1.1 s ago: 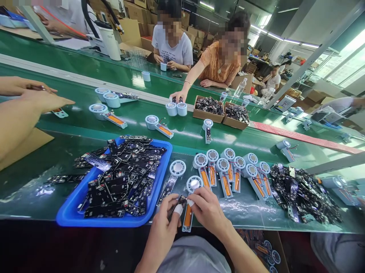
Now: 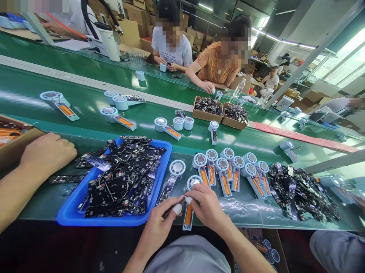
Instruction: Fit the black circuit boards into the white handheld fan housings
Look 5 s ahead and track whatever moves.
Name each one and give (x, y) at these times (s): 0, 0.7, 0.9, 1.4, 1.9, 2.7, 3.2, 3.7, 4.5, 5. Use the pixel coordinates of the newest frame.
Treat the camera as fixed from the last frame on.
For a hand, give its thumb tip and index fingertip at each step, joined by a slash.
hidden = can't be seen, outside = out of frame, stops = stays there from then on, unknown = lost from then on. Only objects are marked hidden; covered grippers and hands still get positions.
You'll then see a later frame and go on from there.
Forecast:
black circuit board: (176, 205) (173, 203) (175, 206) (175, 207) (182, 203) (183, 202) (179, 203) (184, 202) (204, 215) (207, 204)
left hand: (179, 205)/(184, 200) (170, 211)/(186, 198) (169, 215)/(187, 200) (178, 207)/(182, 200) (180, 212)/(185, 201) (179, 209)/(185, 199) (180, 207)/(185, 200) (183, 209)/(190, 201) (191, 199)/(192, 190) (196, 208)/(190, 191)
right hand: (189, 197)/(182, 198) (193, 197)/(191, 199) (191, 197)/(189, 199) (191, 200)/(188, 201) (189, 199)/(184, 203) (193, 198)/(187, 201) (192, 199)/(186, 198) (192, 200)/(187, 203) (198, 206)/(198, 204) unknown

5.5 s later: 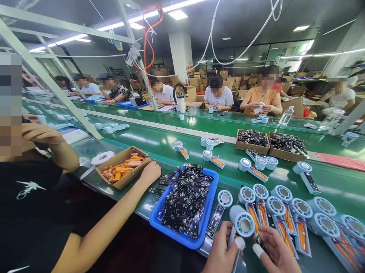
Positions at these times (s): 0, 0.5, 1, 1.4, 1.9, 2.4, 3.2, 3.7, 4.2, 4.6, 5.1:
black circuit board: (262, 244) (243, 265) (248, 257) (252, 251) (253, 256) (255, 259) (243, 249) (241, 255) (237, 246) (237, 246) (236, 249)
bunch of white fan housings: (263, 207) (263, 207) (263, 207) (263, 207) (263, 207) (263, 207) (263, 207) (264, 210) (262, 209) (260, 208) (263, 198)
left hand: (241, 237)/(239, 230) (239, 233)/(239, 230) (238, 237)/(235, 228) (241, 235)/(237, 225) (243, 235)/(239, 226) (243, 233)/(242, 225) (241, 233)/(237, 224) (236, 232)/(234, 231) (235, 233)/(236, 238) (246, 234)/(243, 225) (271, 207)/(276, 197)
right hand: (254, 243)/(254, 231) (245, 270)/outside (242, 236)/(249, 262) (246, 256)/(245, 232) (251, 264)/(249, 237) (257, 269)/(250, 239) (247, 268)/(240, 231) (255, 229)/(269, 218) (256, 231)/(272, 222) (255, 225)/(266, 213) (259, 215)/(266, 207)

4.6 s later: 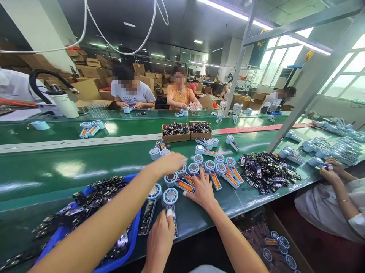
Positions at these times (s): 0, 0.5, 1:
black circuit board: (173, 220) (173, 222) (172, 212)
bunch of white fan housings: (187, 179) (187, 171) (131, 125)
left hand: (178, 204)/(176, 200) (193, 174)/(195, 165) (138, 130)/(139, 122)
right hand: (185, 194)/(191, 180) (186, 185)/(190, 176) (135, 138)/(137, 132)

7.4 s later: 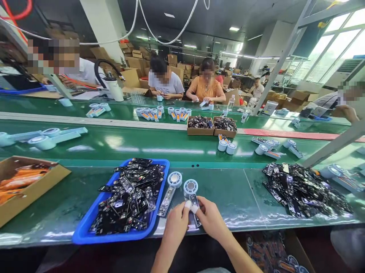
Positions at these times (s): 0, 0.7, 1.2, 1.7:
white fan housing with orange battery: (193, 199) (198, 191) stops
black circuit board: (196, 209) (201, 200) stops
white fan housing with fitted board: (170, 192) (180, 192) stops
left hand: (185, 204)/(190, 207) (185, 208)/(181, 199) (185, 207)/(181, 197) (185, 205)/(182, 194)
right hand: (193, 207)/(189, 205) (205, 208)/(200, 198) (205, 207)/(199, 195) (204, 207)/(198, 193)

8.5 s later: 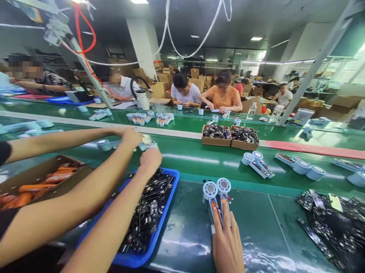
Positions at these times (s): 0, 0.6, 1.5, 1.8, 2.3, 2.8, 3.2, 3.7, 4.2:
pair of white fan housings: (218, 197) (229, 197) (226, 195) stops
white fan housing with orange battery: (151, 148) (201, 223) (201, 223) (202, 220) (196, 228) (190, 229) (192, 228) (193, 221) (193, 226)
black circuit board: hidden hidden hidden (180, 208) (187, 232) (178, 237) (179, 236) (177, 238) (177, 239)
left hand: (168, 157)/(164, 154) (178, 203)/(191, 189) unknown
right hand: (222, 230)/(214, 207) (226, 225)/(218, 212) (220, 219)/(213, 214) (218, 230)/(208, 220) (203, 232)/(197, 235) (197, 233)/(186, 232) (203, 230)/(196, 226) (197, 245)/(185, 234) (199, 235)/(190, 237)

